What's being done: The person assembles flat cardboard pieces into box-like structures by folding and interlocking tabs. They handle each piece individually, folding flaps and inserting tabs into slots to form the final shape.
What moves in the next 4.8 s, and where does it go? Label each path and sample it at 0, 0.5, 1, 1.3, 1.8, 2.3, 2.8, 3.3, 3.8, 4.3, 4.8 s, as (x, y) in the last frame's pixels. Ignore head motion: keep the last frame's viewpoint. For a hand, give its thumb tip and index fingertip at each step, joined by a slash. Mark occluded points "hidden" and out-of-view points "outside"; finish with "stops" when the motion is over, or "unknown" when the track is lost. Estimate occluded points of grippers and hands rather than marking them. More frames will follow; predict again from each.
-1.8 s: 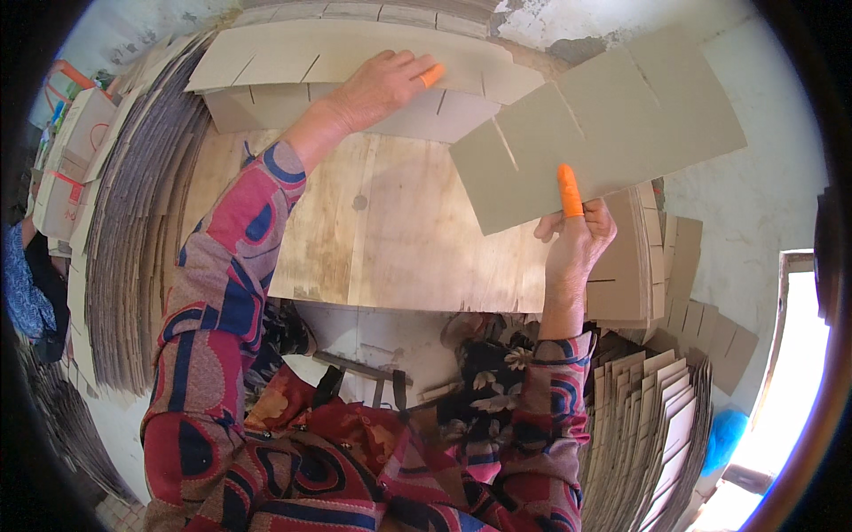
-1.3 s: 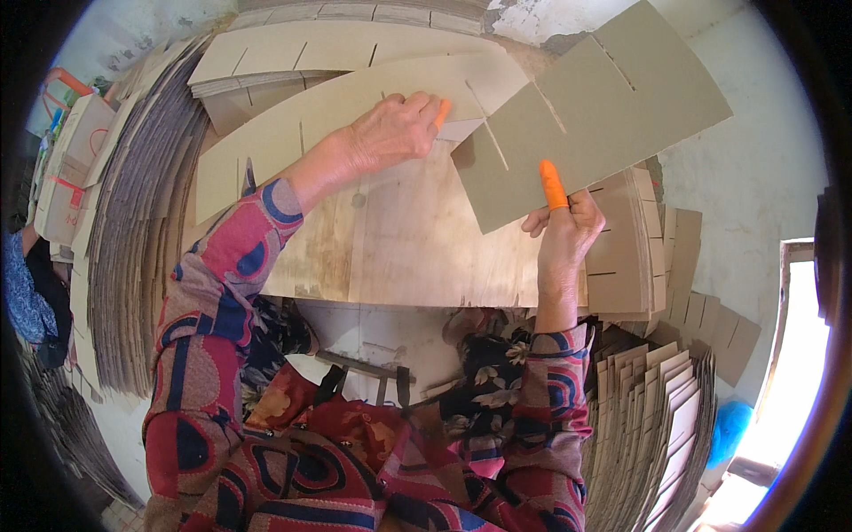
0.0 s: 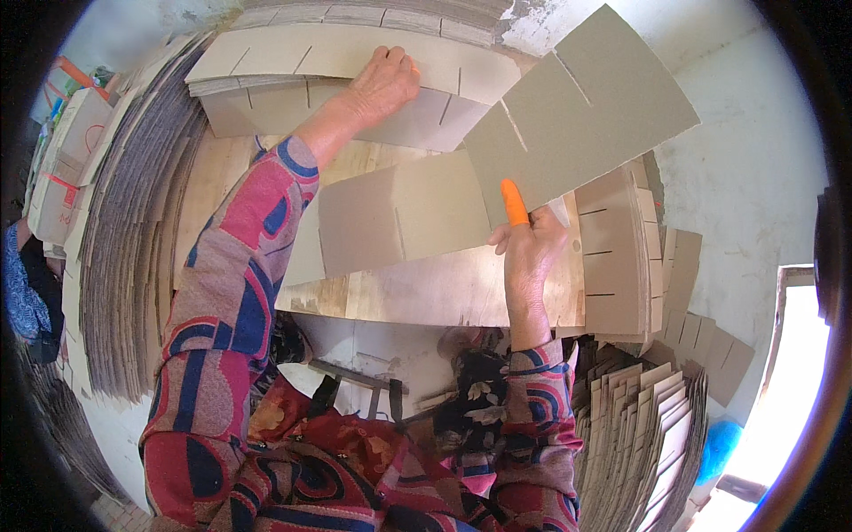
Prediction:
short slotted cardboard divider: (572, 120) (572, 119) (574, 121) (576, 125) (581, 135) (574, 140) (561, 142) (558, 137) (554, 132) (565, 135) (478, 217)
long slotted cardboard strip: (393, 217) (391, 218) (398, 221) (399, 225) (313, 242) (411, 253) (409, 254) (416, 258) (413, 278) (409, 301) (391, 294)
long slotted cardboard strip: (353, 51) (348, 50) (351, 97) (370, 103) (384, 169) (419, 201) (408, 201) (411, 206) (418, 222) (431, 281) (402, 267)
long slotted cardboard strip: hidden hidden (326, 38) (326, 38) (326, 38) (352, 52) (349, 54) (357, 52) (375, 66) (412, 165) (371, 226)
left hand: (391, 87)/(397, 77) (409, 79)/(416, 66) (422, 108)/(445, 81) (444, 132)/(457, 112) (462, 216)/(466, 205) (421, 89)/(409, 63) (400, 86)/(407, 78) (422, 77)/(451, 51) (440, 84)/(470, 54) (490, 194)/(521, 171) (445, 227)/(461, 203)
right hand: (514, 210)/(509, 216) (515, 221)/(507, 218) (509, 229)/(503, 213) (515, 215)/(505, 210) (545, 212)/(544, 193) (540, 215)/(541, 195) (534, 220)/(532, 195) (523, 213)/(529, 208) (524, 204)/(535, 205) (546, 212)/(549, 216) (497, 220)/(497, 210)

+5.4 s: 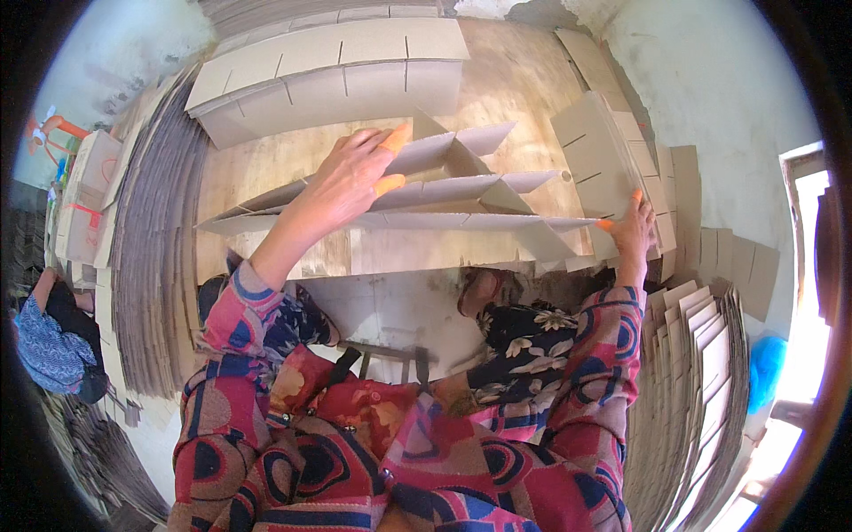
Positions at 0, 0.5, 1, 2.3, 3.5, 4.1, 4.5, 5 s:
long slotted cardboard strip: (406, 223) (406, 223) (406, 223) (408, 253) (399, 237) stops
long slotted cardboard strip: (389, 160) (381, 169) (381, 169) (381, 169) (358, 155) (362, 149) stops
short slotted cardboard divider: (596, 170) (592, 171) (597, 165) (460, 164) (445, 157) (428, 171) (422, 173) (433, 179)
left hand: (400, 181)/(406, 130) (359, 204)/(358, 162) (356, 232)/(354, 201) (381, 259)/(387, 246) (330, 159)/(334, 158) (336, 153)/(342, 147) (340, 146)/(350, 135) (376, 145)/(377, 131)
right hand: (610, 220)/(641, 190) (629, 216)/(643, 204) (635, 206)/(641, 209) (530, 228)/(546, 172) (521, 228)/(526, 178) (491, 228)/(487, 179) (491, 233)/(475, 186) (496, 229)/(477, 183)

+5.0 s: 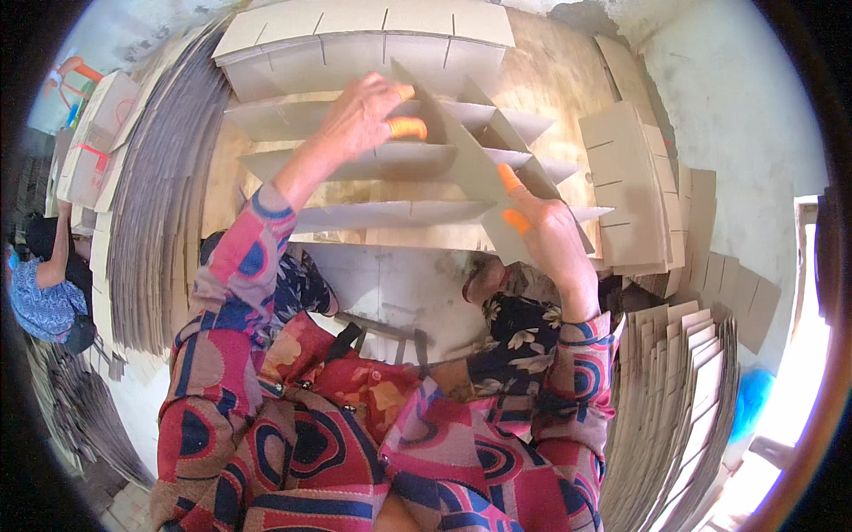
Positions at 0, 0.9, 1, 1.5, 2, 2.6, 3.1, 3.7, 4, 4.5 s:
short slotted cardboard divider: (622, 184) (619, 181) (617, 179) (661, 144) (399, 128) (382, 130) (383, 128) (381, 168) stops
left hand: (407, 115)/(410, 101) (326, 199)/(321, 172) (322, 202)/(317, 176) (332, 213)/(322, 185) (372, 217)/(369, 201) (370, 209)/(371, 200) (371, 204)/(374, 199) (375, 207)/(378, 197) (371, 216)/(366, 191) (357, 218)/(351, 191)
right hand: (520, 217)/(508, 168) (641, 227)/(656, 213) (643, 226)/(653, 213) (668, 199)/(677, 198) (493, 202)/(479, 126) (479, 188)/(445, 116) (464, 185)/(445, 119) (421, 216)/(411, 161) (538, 168)/(543, 146) (637, 219)/(655, 210)

